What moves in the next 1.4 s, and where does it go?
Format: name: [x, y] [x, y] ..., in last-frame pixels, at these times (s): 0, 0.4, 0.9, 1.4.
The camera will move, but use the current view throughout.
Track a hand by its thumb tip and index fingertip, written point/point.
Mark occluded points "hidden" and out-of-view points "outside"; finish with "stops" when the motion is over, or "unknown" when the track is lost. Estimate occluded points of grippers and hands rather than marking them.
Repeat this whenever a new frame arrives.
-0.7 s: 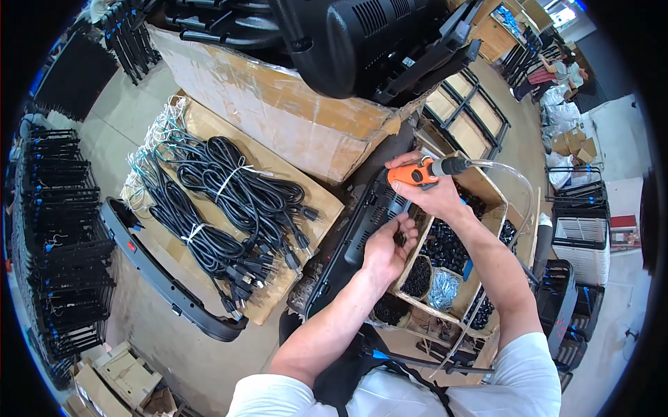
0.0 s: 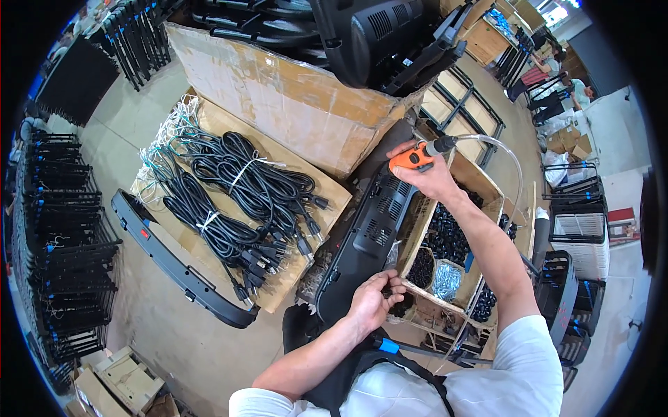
orange pneumatic screwdriver: [416, 158] [415, 155] [499, 337] [444, 413]
left hand: [383, 274]/[394, 274] [363, 286]/[375, 284] [398, 294]/[402, 298] [403, 311]/[393, 309]
right hand: [396, 172]/[395, 156] [396, 169]/[398, 149] [484, 336]/[499, 312] [446, 409]/[452, 404]

